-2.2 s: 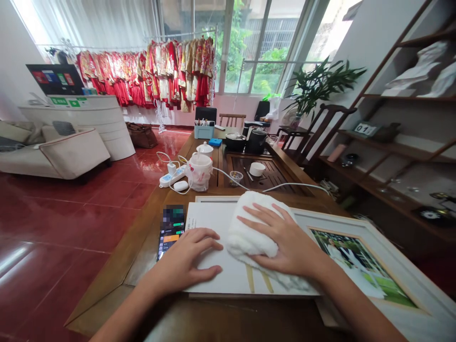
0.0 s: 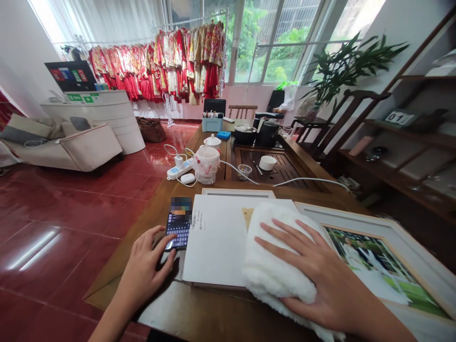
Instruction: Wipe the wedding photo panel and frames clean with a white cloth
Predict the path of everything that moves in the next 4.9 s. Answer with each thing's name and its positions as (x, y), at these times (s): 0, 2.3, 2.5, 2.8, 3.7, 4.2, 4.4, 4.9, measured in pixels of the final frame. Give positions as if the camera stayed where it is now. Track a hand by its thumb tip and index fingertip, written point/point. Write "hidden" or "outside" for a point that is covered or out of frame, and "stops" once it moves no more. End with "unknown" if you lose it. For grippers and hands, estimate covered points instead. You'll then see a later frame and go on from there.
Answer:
left hand: (171, 251)/(176, 236) (167, 244)/(168, 228) (164, 242)/(164, 229) (165, 243)/(166, 230) (163, 249)/(170, 242) (170, 251)/(176, 235) (171, 252)/(178, 235) (166, 245)/(167, 232)

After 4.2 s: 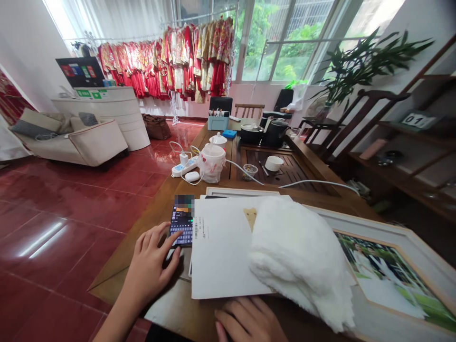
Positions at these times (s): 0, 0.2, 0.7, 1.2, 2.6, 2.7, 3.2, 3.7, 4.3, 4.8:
left hand: (175, 249)/(181, 233) (176, 250)/(183, 233) (171, 243)/(172, 229) (178, 247)/(184, 229) (183, 251)/(189, 229) (182, 250)/(189, 228) (170, 242)/(171, 227) (178, 237)/(180, 221) (184, 237)/(185, 219) (179, 238)/(178, 219)
right hand: (230, 314)/(218, 318) (229, 313)/(217, 317) (229, 313)/(218, 318) (228, 313)/(216, 318) (229, 319)/(218, 324) (229, 318)/(217, 324) (230, 316)/(220, 322) (233, 317)/(222, 323) (233, 318)/(224, 326) (234, 319)/(225, 327)

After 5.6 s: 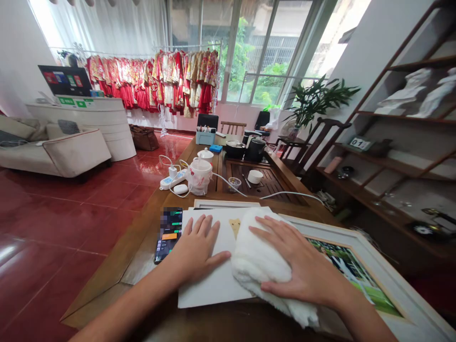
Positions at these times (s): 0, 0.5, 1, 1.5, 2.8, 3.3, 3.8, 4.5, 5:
white fluffy cloth: (269, 261) (270, 243) (280, 269) (274, 234) (280, 270) (267, 234) (281, 268) (261, 255) (256, 237)
right hand: (263, 283)/(251, 230) (261, 256)/(251, 219) (278, 288)/(259, 244) (265, 242)/(256, 213) (272, 289)/(253, 246) (256, 245)/(246, 215) (271, 290)/(254, 244) (255, 277)/(237, 235) (247, 253)/(232, 219)

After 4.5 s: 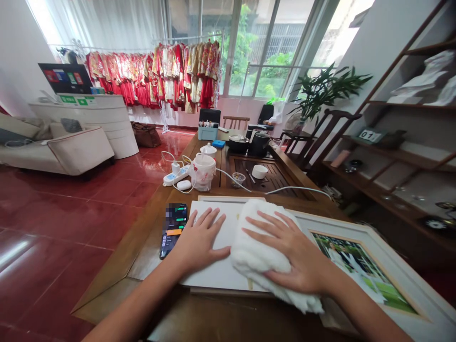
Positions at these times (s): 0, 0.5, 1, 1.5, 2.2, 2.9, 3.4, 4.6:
white fluffy cloth: (269, 251) (264, 233) (271, 255) (269, 245) (281, 263) (285, 269) (270, 230) (281, 264)
right hand: (264, 273)/(245, 231) (256, 249)/(239, 215) (266, 279)/(243, 234) (261, 261)/(243, 224) (278, 292)/(255, 243) (277, 294)/(259, 245) (257, 239)/(249, 208) (272, 277)/(259, 236)

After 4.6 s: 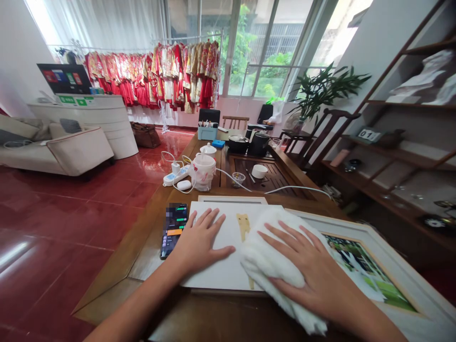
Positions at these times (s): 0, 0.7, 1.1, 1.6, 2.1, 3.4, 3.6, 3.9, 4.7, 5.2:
white fluffy cloth: (282, 263) (273, 234) (283, 263) (274, 233) (286, 262) (276, 233) (280, 237) (285, 266) (279, 255) (276, 242)
right hand: (273, 277)/(260, 236) (259, 238)/(252, 209) (273, 275)/(261, 235) (260, 237)/(254, 209) (274, 268)/(263, 232) (262, 233)/(258, 206) (263, 241)/(258, 211) (275, 280)/(261, 239) (268, 267)/(255, 230) (264, 252)/(252, 219)

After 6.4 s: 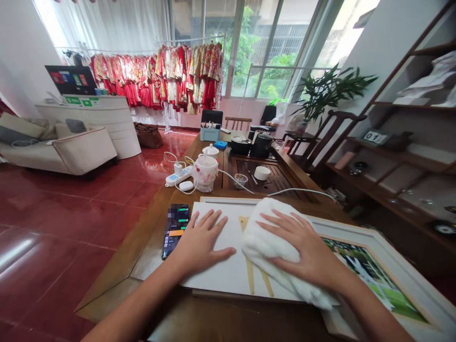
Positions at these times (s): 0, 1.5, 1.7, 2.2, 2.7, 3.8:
white fluffy cloth: (283, 247) (283, 244) (290, 263) (285, 245) (286, 267) (270, 254)
right hand: (269, 259)/(258, 224) (269, 250)/(259, 219) (278, 276)/(264, 236) (270, 252)/(261, 220) (277, 283)/(260, 239) (263, 273)/(245, 232)

